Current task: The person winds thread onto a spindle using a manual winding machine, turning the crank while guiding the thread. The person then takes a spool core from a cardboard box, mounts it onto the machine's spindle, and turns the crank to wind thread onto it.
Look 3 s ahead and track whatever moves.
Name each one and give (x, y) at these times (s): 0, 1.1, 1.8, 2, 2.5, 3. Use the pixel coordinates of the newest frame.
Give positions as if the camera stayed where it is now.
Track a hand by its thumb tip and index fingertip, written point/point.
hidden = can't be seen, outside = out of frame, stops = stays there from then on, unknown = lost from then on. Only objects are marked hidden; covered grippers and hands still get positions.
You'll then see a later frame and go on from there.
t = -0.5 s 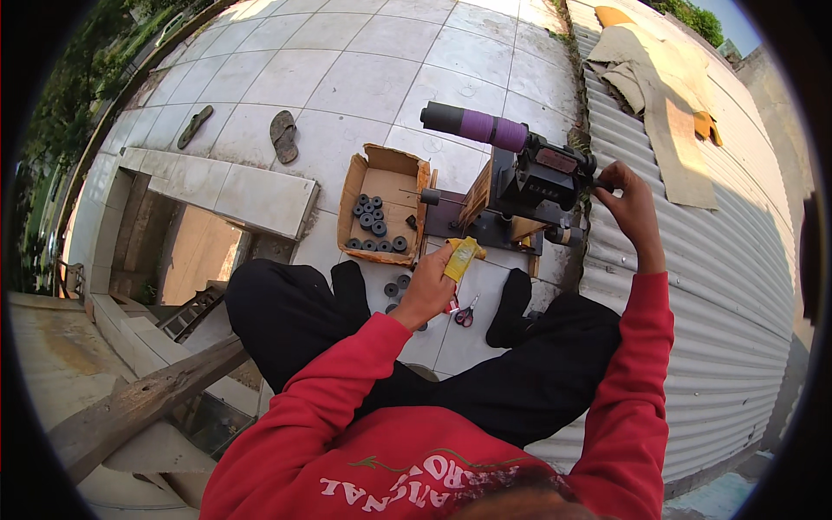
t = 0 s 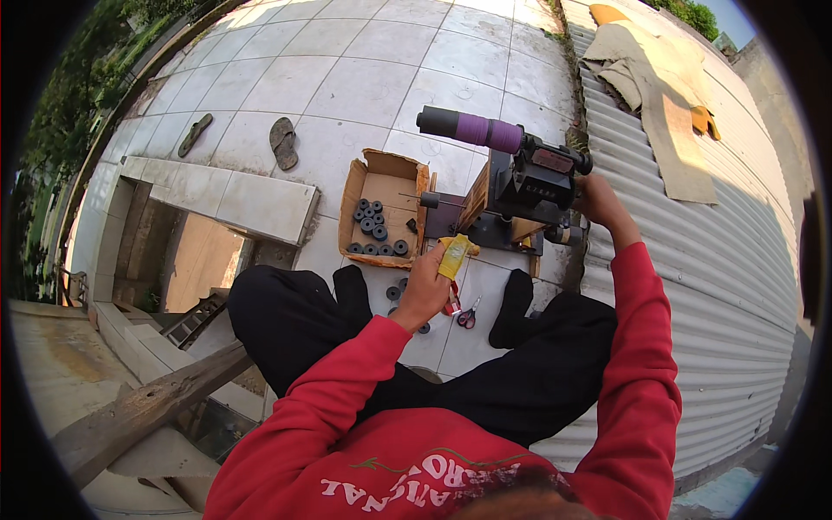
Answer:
winding machine crank handle: (578, 195) (588, 209) (582, 200) (591, 205) (590, 181) (598, 189)
left hand: (455, 257)/(462, 248) (449, 252)/(457, 243) (447, 251)/(456, 240) (445, 251)/(453, 240) (446, 250)/(453, 239) (441, 248)/(445, 236)
right hand: (571, 199)/(573, 188) (585, 219)/(587, 207) (575, 209)/(577, 198) (589, 214)/(591, 203) (580, 182)/(581, 171) (596, 197)/(599, 186)

